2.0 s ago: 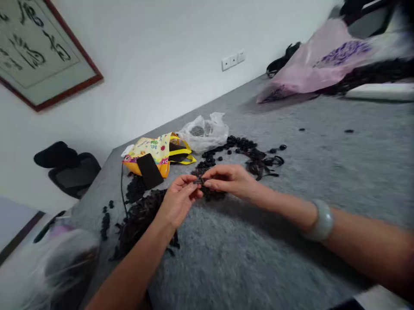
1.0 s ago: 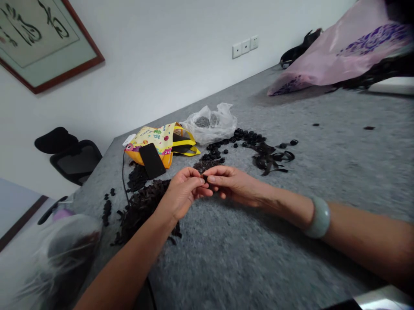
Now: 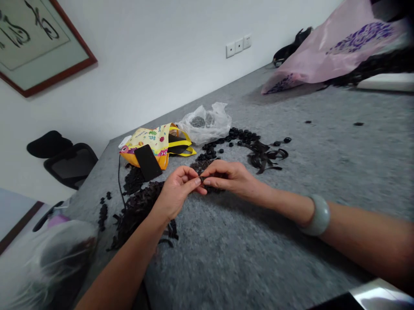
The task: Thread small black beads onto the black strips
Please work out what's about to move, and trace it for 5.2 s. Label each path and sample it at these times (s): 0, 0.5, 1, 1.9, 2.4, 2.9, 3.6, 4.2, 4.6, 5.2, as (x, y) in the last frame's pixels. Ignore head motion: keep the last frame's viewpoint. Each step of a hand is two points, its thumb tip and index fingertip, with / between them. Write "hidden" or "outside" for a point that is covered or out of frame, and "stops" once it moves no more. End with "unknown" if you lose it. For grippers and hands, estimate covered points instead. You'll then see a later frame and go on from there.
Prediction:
right hand: (203, 182)/(202, 180) (206, 185)/(202, 181) (207, 185)/(202, 180) (207, 184)/(203, 181) (207, 179)/(204, 174) (204, 174)/(203, 171) (202, 178)/(201, 178) stops

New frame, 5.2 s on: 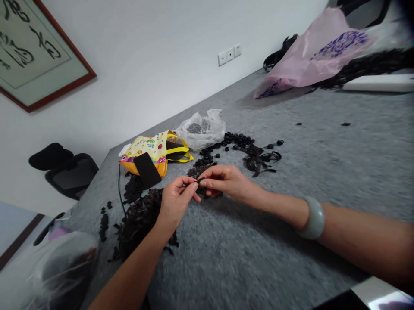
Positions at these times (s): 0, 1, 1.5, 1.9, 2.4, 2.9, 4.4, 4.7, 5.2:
left hand: (200, 184)/(196, 184) (200, 183)/(195, 181) (199, 186)/(199, 185) (198, 186)/(196, 187) (199, 186)/(199, 189) (200, 188)/(200, 192) (196, 187)/(196, 189) stops

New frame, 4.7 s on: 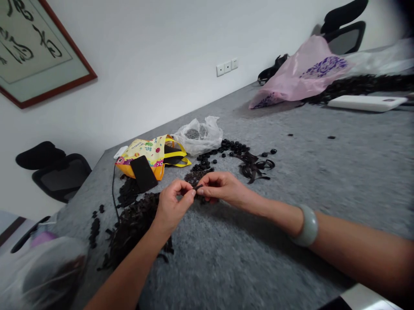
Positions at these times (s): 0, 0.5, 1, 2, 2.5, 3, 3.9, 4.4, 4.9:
black strip: hidden hidden hidden hidden hidden (230, 170) (206, 187) (204, 188) (202, 188)
left hand: (192, 191)/(191, 194) (195, 192)/(194, 192) (192, 191)/(194, 191) (167, 195)/(167, 198) (179, 195)/(182, 199) (184, 193)/(189, 193) (199, 193)/(199, 188) stops
right hand: (195, 193)/(198, 191) (198, 194)/(204, 192) (198, 194)/(200, 194) (241, 167)/(236, 170) (245, 171)/(243, 176) (229, 168)/(231, 170) (206, 188)/(203, 185) stops

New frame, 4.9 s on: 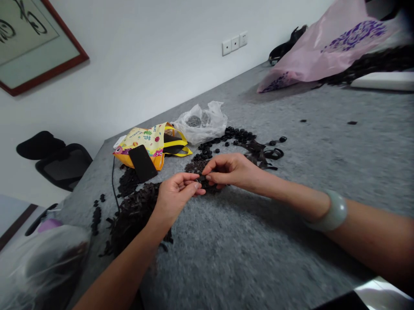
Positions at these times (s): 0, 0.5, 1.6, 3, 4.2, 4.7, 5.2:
black strip: (203, 178) (203, 179) (201, 181) (197, 173) (195, 183) (200, 183) (198, 180)
left hand: (202, 183)/(199, 178) (201, 183)/(199, 178) (205, 183)/(199, 179) (194, 176)/(191, 172) (195, 187)/(188, 182) (201, 183)/(193, 180) (199, 184)/(196, 186)
right hand: (207, 180)/(203, 177) (208, 180)/(203, 180) (202, 183)/(204, 181) (200, 177)/(194, 175) (196, 185)/(191, 181) (201, 186)/(197, 184) (203, 186)/(200, 183)

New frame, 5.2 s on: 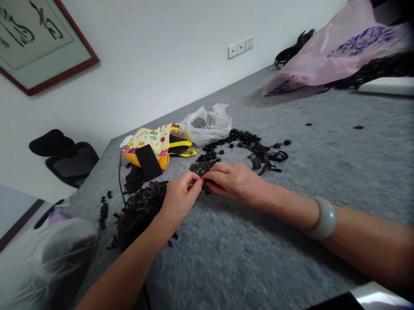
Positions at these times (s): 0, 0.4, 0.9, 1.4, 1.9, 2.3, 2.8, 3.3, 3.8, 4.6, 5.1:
left hand: (204, 183)/(202, 184) (201, 178)/(199, 183) (203, 178)/(193, 184) (201, 180)/(191, 184) (192, 169)/(189, 173) (200, 178)/(201, 176) (205, 180)/(201, 178) (202, 178)/(199, 178) (199, 182)/(199, 182) (158, 156)/(137, 150) (158, 158)/(138, 151)
right hand: (208, 184)/(205, 182) (204, 183)/(202, 181) (207, 182)/(205, 179) (207, 182)/(204, 178) (204, 176)/(202, 173) (203, 176)/(204, 174) (205, 180)/(202, 177) (205, 180)/(204, 181) (204, 181)/(210, 186) (210, 179)/(209, 182) (211, 182)/(208, 185)

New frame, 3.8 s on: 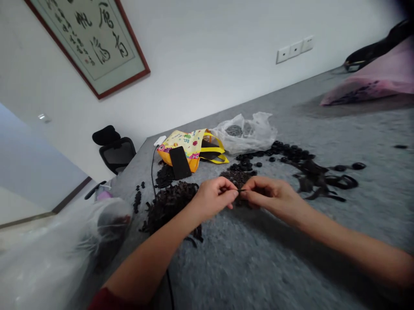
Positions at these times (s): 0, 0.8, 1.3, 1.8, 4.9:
black strip: (240, 191) (244, 190) (245, 191) (238, 209) hidden
left hand: (234, 190)/(234, 191) (189, 157)/(172, 149) (189, 159)/(173, 150) (190, 168)/(183, 154) (214, 203)/(215, 206)
right hand: (241, 191)/(246, 198) (248, 190)/(245, 193) (249, 193)/(244, 196) (246, 207)/(241, 213) unknown

